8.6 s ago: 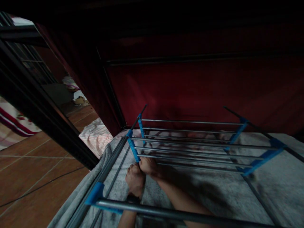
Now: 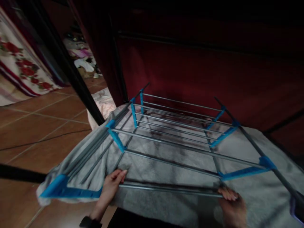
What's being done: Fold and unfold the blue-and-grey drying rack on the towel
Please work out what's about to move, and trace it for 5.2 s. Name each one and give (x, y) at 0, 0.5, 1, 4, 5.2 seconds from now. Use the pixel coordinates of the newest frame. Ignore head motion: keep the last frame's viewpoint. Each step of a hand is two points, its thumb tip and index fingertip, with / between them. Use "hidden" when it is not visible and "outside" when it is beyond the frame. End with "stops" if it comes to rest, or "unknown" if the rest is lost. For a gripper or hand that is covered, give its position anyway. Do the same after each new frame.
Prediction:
blue-and-grey drying rack: (173, 142) (173, 142) (173, 142) (177, 137) (169, 135)
grey metal rod: (171, 190) (188, 192) (178, 192) (160, 184) (173, 185)
left hand: (127, 170)/(122, 181) (139, 190)/(133, 188) (137, 198)/(128, 195) (129, 183)/(130, 177) (140, 156)/(143, 153)

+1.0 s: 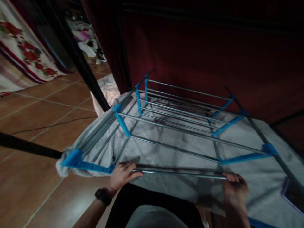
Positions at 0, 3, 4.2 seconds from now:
blue-and-grey drying rack: (175, 132) (180, 124) (172, 123)
grey metal rod: (178, 174) (162, 166) (174, 167)
left hand: (142, 175)/(134, 172) (134, 162)/(135, 158) (144, 141)/(147, 139)
right hand: (236, 180)/(241, 182) (225, 168)/(227, 165) (219, 163)/(220, 161)

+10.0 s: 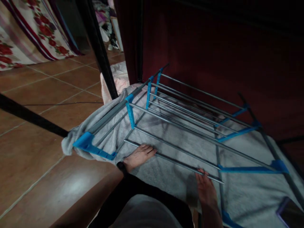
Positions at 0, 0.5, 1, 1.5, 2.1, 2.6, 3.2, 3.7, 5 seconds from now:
grey metal rod: (172, 161) (165, 156) (165, 154) (165, 153) (165, 154) (163, 153) (165, 153) (167, 153) (172, 159)
left hand: (153, 156)/(157, 152) (151, 153)/(155, 149) (149, 151)/(151, 149) (151, 153)/(152, 148) (150, 153)/(151, 150) (151, 153)/(152, 149) (150, 152)/(152, 149) (146, 151)/(152, 150) (151, 153)/(154, 149)
right hand: (205, 178)/(205, 176) (206, 174)/(206, 174) (212, 173)/(211, 172) stops

